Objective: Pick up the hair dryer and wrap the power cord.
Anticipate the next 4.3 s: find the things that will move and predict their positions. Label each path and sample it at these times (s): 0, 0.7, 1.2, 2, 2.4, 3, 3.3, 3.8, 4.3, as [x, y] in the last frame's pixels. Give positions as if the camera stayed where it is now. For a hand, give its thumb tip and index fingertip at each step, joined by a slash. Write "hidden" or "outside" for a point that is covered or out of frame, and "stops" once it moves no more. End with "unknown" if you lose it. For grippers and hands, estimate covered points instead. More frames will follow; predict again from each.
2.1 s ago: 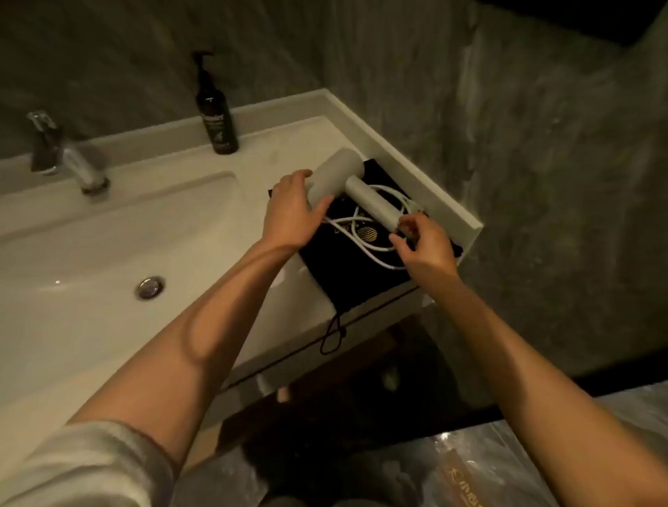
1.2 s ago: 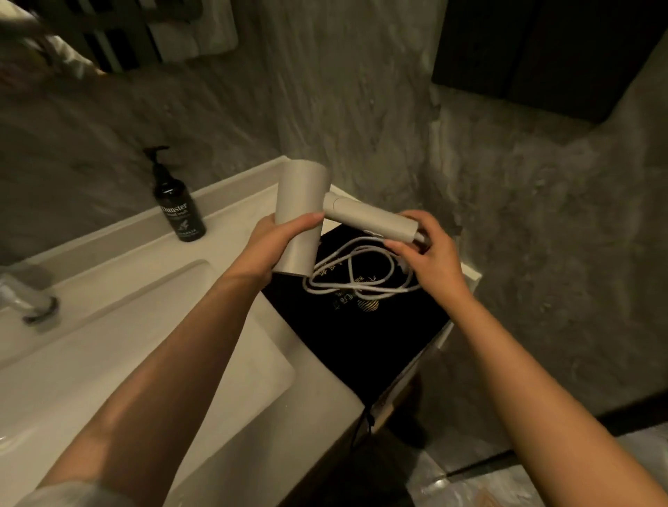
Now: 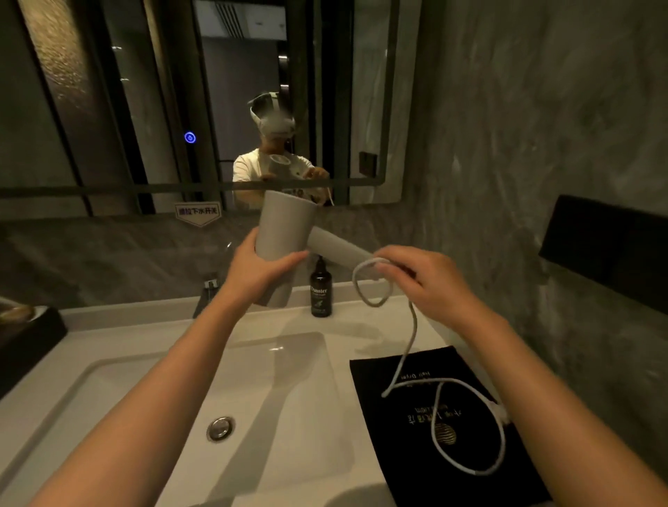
white hair dryer with cord: [308, 239] [331, 216] [327, 240] [308, 183] [340, 234] [319, 169] [311, 197] [322, 208] [322, 181]
left hand: [306, 252]/[277, 227] [330, 232]/[322, 224] [326, 253]/[302, 214] [314, 194]/[279, 191] [339, 247]/[319, 211] [324, 185]/[307, 189] [314, 210]/[274, 183] [315, 227]/[313, 216] [326, 195]/[301, 193]
right hand: [378, 262]/[368, 261] [354, 244]/[344, 263] [385, 226]/[378, 219] [357, 258]/[344, 251] [394, 202]/[394, 201] [381, 237]/[367, 248] [390, 221]/[379, 221] [402, 194]/[390, 194] [394, 226]/[383, 227]

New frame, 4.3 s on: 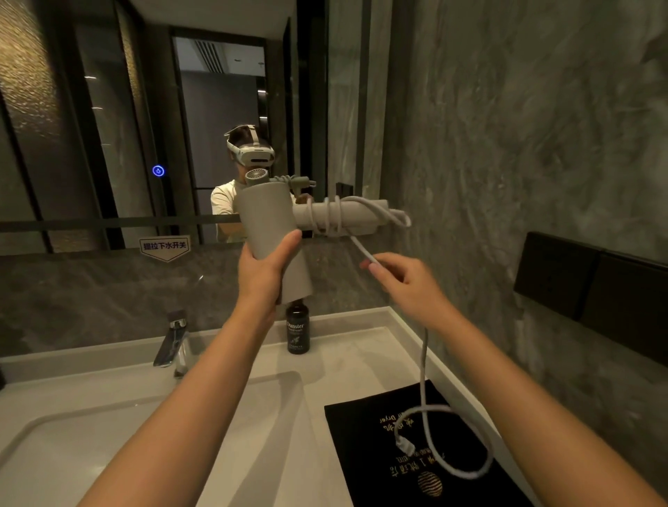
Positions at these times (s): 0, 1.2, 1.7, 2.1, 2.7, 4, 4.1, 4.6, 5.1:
white hair dryer with cord: [294, 218] [279, 196] [302, 255] [317, 269] [282, 224] [299, 244] [297, 247] [298, 266] [302, 265]
left hand: [298, 234]/[273, 230] [282, 214]/[283, 219] [300, 270]/[269, 230] [302, 296]/[308, 265] [284, 236]/[257, 226] [303, 261]/[285, 250] [299, 261]/[270, 249] [291, 293]/[288, 265] [302, 277]/[313, 281]
right hand: [369, 264]/[358, 265] [345, 241]/[326, 237] [358, 252]/[354, 254] [356, 235]/[353, 246] [353, 302]/[345, 311] [354, 290]/[348, 306] [357, 302]/[356, 313] [385, 242]/[377, 247] [371, 257]/[363, 236]

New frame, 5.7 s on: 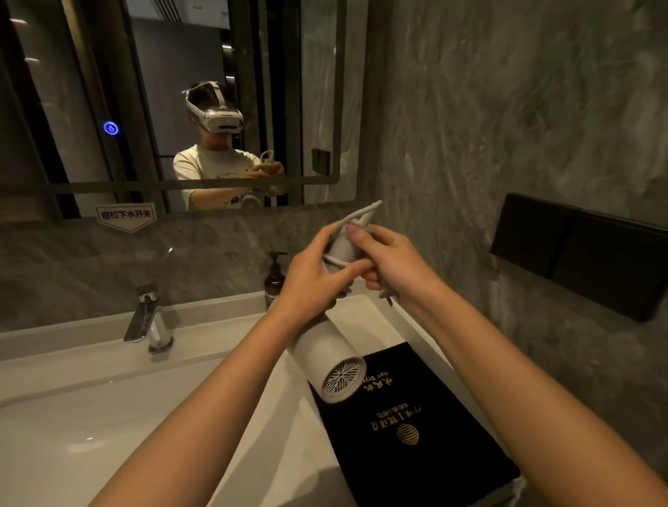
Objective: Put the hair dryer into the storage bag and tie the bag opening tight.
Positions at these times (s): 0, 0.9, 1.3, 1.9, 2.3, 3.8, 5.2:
white hair dryer with cord: [323, 335] [370, 407] [377, 411] [382, 414] [384, 415] [368, 422] [367, 413]
left hand: [374, 263]/[357, 224] [398, 337]/[396, 315] [402, 348]/[392, 328] [403, 353]/[396, 329] [408, 341]/[402, 338] [400, 352]/[384, 344] [395, 361]/[389, 337]
right hand: [346, 227]/[338, 240] [418, 327]/[407, 318] [425, 331]/[417, 317] [422, 348]/[411, 315] [411, 341]/[403, 301] [401, 338]/[391, 321] [404, 333]/[388, 338]

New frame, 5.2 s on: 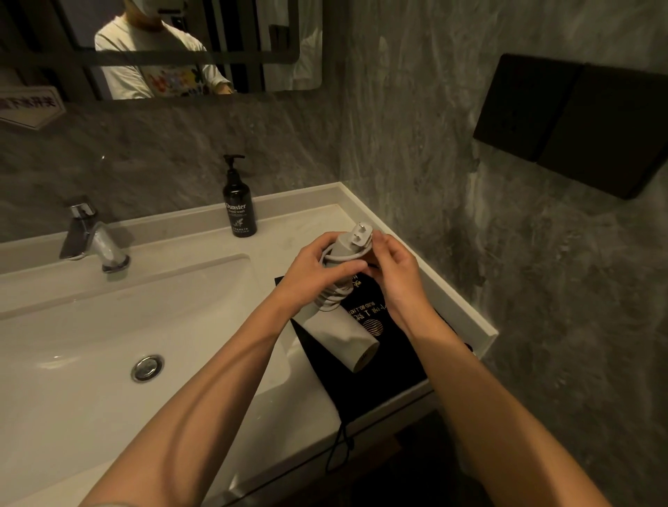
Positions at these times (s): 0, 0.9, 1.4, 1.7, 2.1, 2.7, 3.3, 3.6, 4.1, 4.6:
white hair dryer with cord: [333, 313] [331, 313] [340, 280] [374, 280] [424, 321] [468, 392] [456, 395] [412, 421] [417, 368] [399, 364]
black drawstring storage bag: [367, 331] [367, 331] [367, 331] [367, 331] [367, 331] [364, 326] [360, 320] [369, 318] [371, 326] [365, 330]
left hand: [362, 261]/[357, 238] [352, 298]/[344, 260] [353, 292]/[369, 259] [377, 316]/[383, 223] [415, 335]/[395, 279] [377, 389]/[369, 367] [362, 350]/[361, 344] [361, 332]/[360, 325] [351, 330]/[354, 325] [359, 348]/[367, 348]
right hand: [372, 231]/[355, 238] [393, 218]/[376, 236] [361, 275]/[367, 303] [418, 299]/[400, 316] [470, 377]/[445, 382] [496, 453]/[494, 428] [489, 453]/[480, 446] [462, 473]/[452, 484] [443, 404]/[429, 421] [403, 378]/[392, 376]

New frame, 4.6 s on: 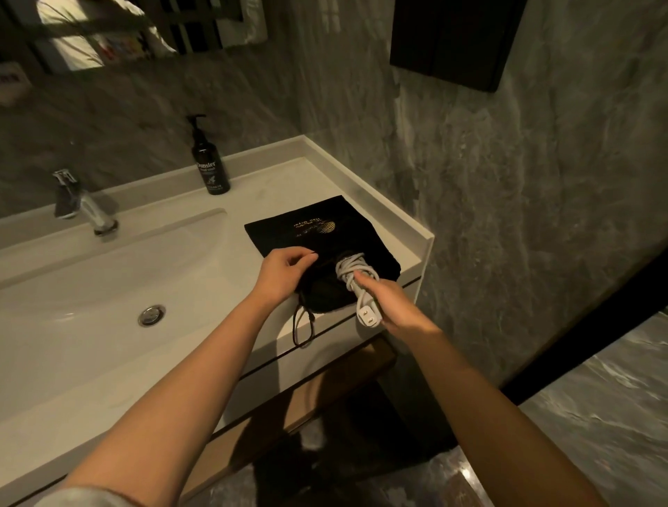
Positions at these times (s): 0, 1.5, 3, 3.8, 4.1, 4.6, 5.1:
white hair dryer with cord: [351, 266] [336, 280] hidden hidden hidden hidden hidden
black drawstring storage bag: [322, 245] [319, 247] [288, 189] [289, 197] [288, 203] [286, 199] [288, 189]
left hand: [315, 255]/[322, 255] [309, 312]/[288, 321] [215, 61]/[221, 90] outside [181, 77]/[197, 99] [248, 104]/[250, 131] [223, 60]/[228, 91]
right hand: [352, 273]/[348, 279] [384, 263]/[396, 258] [308, 114]/[324, 105] [250, 132]/[258, 132] [247, 118]/[248, 121] [249, 112]/[244, 118] [251, 124]/[255, 117]

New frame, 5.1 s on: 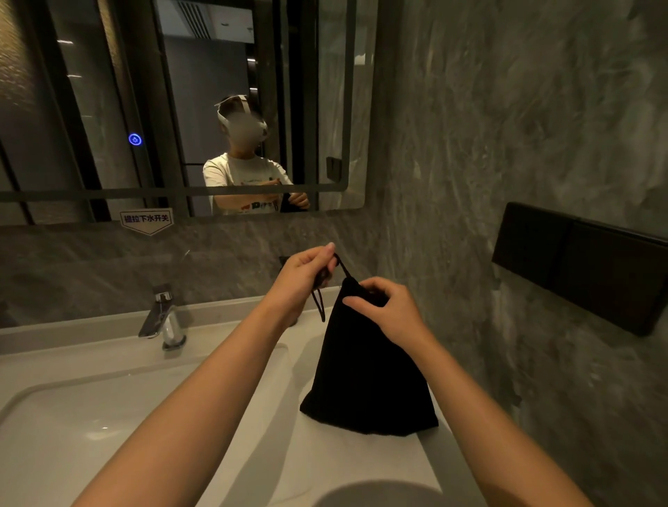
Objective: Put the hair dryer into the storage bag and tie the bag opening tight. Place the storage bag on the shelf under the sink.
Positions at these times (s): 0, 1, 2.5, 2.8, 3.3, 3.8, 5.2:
black drawstring storage bag: [367, 371] [363, 371] outside outside outside outside outside
left hand: [334, 244]/[332, 271] [337, 205]/[343, 222] [178, 499]/[179, 437] outside/[182, 505] outside outside outside
right hand: [345, 299]/[349, 290] [332, 298]/[349, 284] outside outside outside outside outside

